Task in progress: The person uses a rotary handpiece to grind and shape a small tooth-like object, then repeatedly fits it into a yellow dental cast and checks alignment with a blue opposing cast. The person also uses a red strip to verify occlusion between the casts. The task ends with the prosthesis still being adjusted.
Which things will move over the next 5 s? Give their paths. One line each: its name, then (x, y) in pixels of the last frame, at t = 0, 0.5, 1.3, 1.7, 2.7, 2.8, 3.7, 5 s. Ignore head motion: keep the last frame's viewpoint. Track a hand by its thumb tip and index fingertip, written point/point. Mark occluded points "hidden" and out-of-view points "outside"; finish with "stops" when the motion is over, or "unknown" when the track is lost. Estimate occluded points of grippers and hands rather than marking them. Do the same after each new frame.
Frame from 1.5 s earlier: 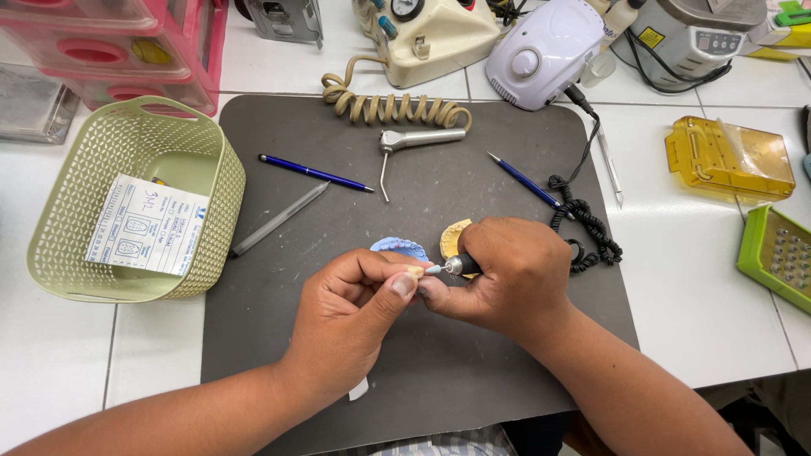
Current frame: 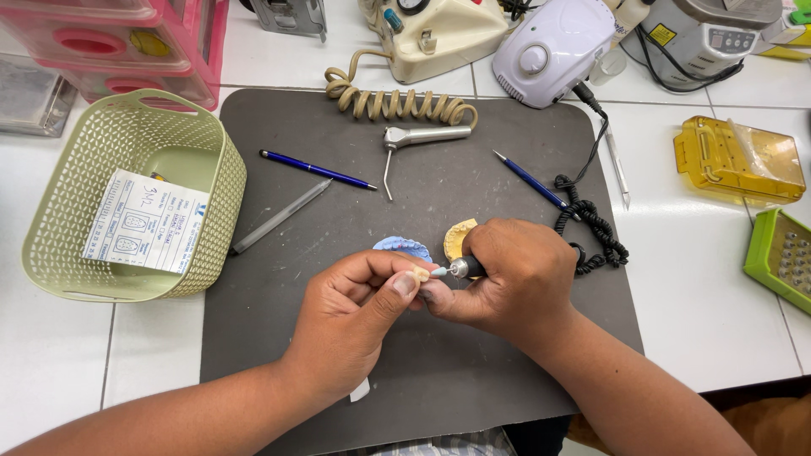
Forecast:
small ivory tooth crown: (421, 274) (421, 274) (423, 275) (441, 285) (446, 299) (438, 295) stops
black rotary handpiece: (470, 267) (466, 271) (488, 268) (505, 303) (508, 316) (507, 307) (471, 293) (472, 290)
left hand: (407, 280)/(425, 279) (407, 279)/(425, 278) (412, 280)/(430, 284) (425, 295)/(435, 291) (432, 312)/(442, 306) (426, 303)/(435, 299) (422, 317)/(421, 306) (424, 312)/(420, 304)
right hand: (411, 286)/(487, 271) (410, 287)/(486, 276) (430, 289)/(483, 258) (439, 302)/(445, 275) (438, 324)/(461, 281) (436, 340)/(477, 284) (416, 332)/(473, 292) (418, 329)/(478, 294)

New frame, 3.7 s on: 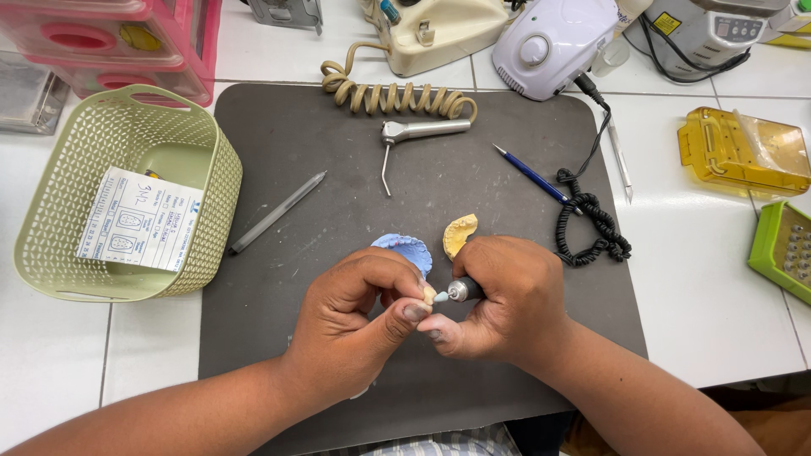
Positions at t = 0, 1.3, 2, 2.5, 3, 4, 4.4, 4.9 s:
black rotary handpiece: (469, 289) (470, 286) (469, 286) (469, 285) (468, 287) (483, 295) (499, 314) (512, 333)
left hand: (419, 314)/(418, 302) (420, 308)/(417, 300) (419, 307)/(418, 301) (417, 305)/(416, 300) (419, 304)/(418, 298) (415, 300)/(420, 300) (419, 295)/(426, 295) (429, 313)/(442, 300)
right hand: (412, 329)/(472, 287) (414, 326)/(477, 290) (413, 325)/(476, 289) (412, 323)/(475, 287) (414, 324)/(476, 289) (419, 325)/(468, 286) (433, 302)/(439, 276) (456, 302)/(440, 289)

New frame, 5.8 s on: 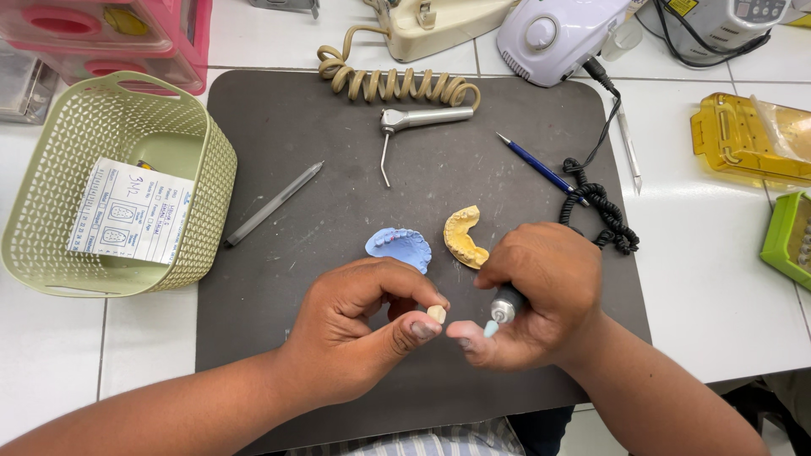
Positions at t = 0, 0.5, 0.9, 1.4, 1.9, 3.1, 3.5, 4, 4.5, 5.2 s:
black rotary handpiece: (508, 301) (484, 295) (483, 297) (483, 296) (486, 292) (482, 294) (480, 295) (481, 291) (481, 296) (477, 299)
right hand: (446, 325)/(485, 284) (432, 323)/(492, 287) (431, 324)/(488, 286) (434, 323)/(490, 284) (429, 326)/(495, 284) (422, 321)/(491, 286) (424, 321)/(491, 286) (424, 319)/(492, 287) (426, 326)/(490, 290) (426, 326)/(489, 292)

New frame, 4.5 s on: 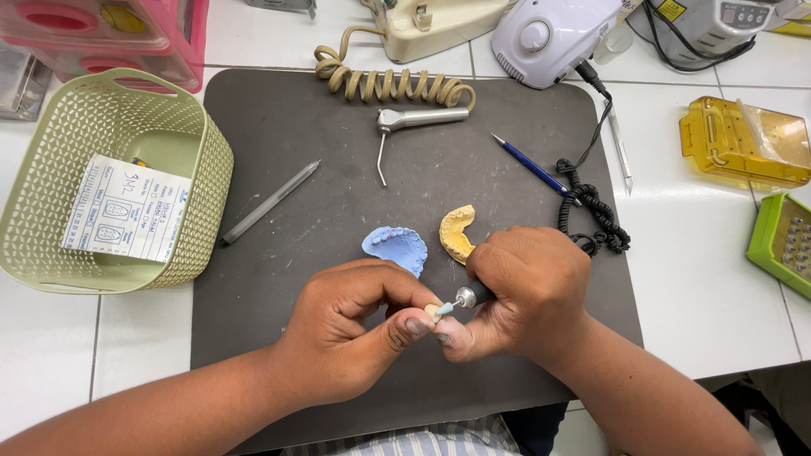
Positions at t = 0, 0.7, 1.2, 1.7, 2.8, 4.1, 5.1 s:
small ivory tooth crown: (431, 310) (432, 310) (432, 308) (430, 307) (405, 240) (501, 204) hidden
black rotary handpiece: (478, 293) (474, 296) (480, 295) (473, 296) (524, 191) stops
yellow dental cast: (454, 233) (454, 233) (454, 233) (454, 233) (454, 233) (454, 233) (471, 237)
left hand: (428, 322)/(432, 317) (427, 323)/(432, 318) (426, 321)/(427, 313) (427, 323)/(428, 312) (393, 254)/(399, 241) (417, 335)/(399, 248) (523, 311)/(502, 238)
right hand: (424, 323)/(487, 287) (424, 323)/(485, 290) (423, 321)/(490, 286) (421, 318)/(489, 291) (455, 254)/(470, 210) (502, 213)/(494, 197) (518, 194)/(522, 176)

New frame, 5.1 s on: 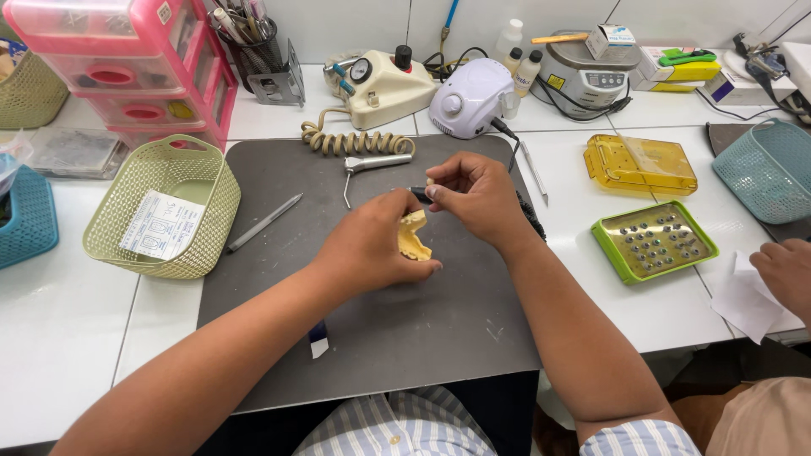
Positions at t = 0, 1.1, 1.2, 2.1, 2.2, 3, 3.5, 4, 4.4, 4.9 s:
yellow dental cast: (412, 237) (375, 261) (375, 262) (373, 254) (366, 247) (298, 199) (349, 218) (365, 235) (367, 246) (372, 247)
blue dental cast: hidden (342, 250) (342, 250) (342, 250) (342, 250) (350, 235) (409, 163) (406, 164) (372, 207) (368, 209)
left hand: (435, 267)/(413, 215) (364, 248)/(375, 218) (365, 250)/(374, 220) (367, 252)/(367, 216) (359, 242)/(362, 210) (250, 169)/(316, 167) (309, 193)/(359, 185) (330, 203)/(371, 200) (344, 224)/(365, 202) (352, 230)/(366, 208)
right hand: (427, 189)/(429, 178) (389, 249)/(385, 238) (388, 250)/(384, 239) (385, 236)/(377, 232) (382, 240)/(370, 224) (349, 270)/(354, 217) (427, 171)/(415, 142) (422, 184)/(414, 147) (375, 260)/(376, 183) (371, 261)/(379, 187)

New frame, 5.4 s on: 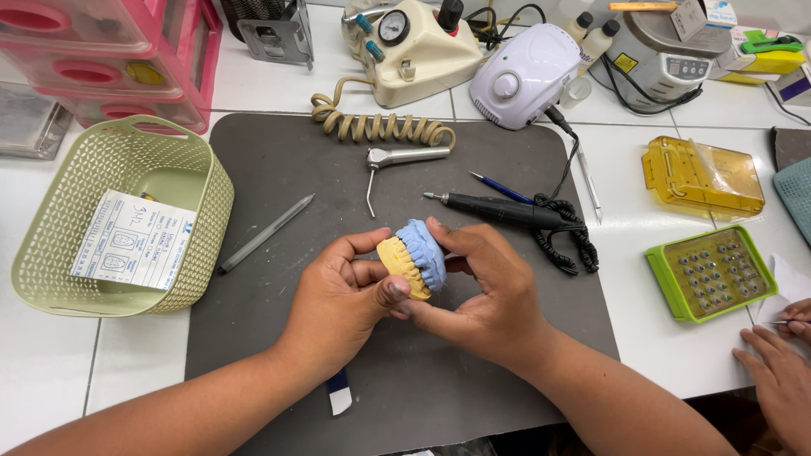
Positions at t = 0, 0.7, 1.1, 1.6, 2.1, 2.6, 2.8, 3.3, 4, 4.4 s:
yellow dental cast: (400, 265) (393, 292) (393, 299) (384, 283) (414, 254) (436, 269) (439, 273) stops
blue dental cast: (423, 252) (382, 265) (379, 275) (365, 264) (385, 245) (401, 266) (404, 270) stops
left hand: (400, 278)/(387, 240) (427, 313)/(415, 228) (418, 320)/(409, 237) (410, 294)/(389, 228) (381, 277)/(383, 195) (406, 311)/(400, 206) (407, 319)/(406, 210) stops
right hand: (404, 304)/(430, 227) (412, 314)/(436, 265) (413, 303)/(424, 283) (395, 312)/(412, 269) (411, 296)/(430, 224) (433, 315)/(449, 236) (435, 321)/(452, 240) (431, 325)/(451, 244) stops

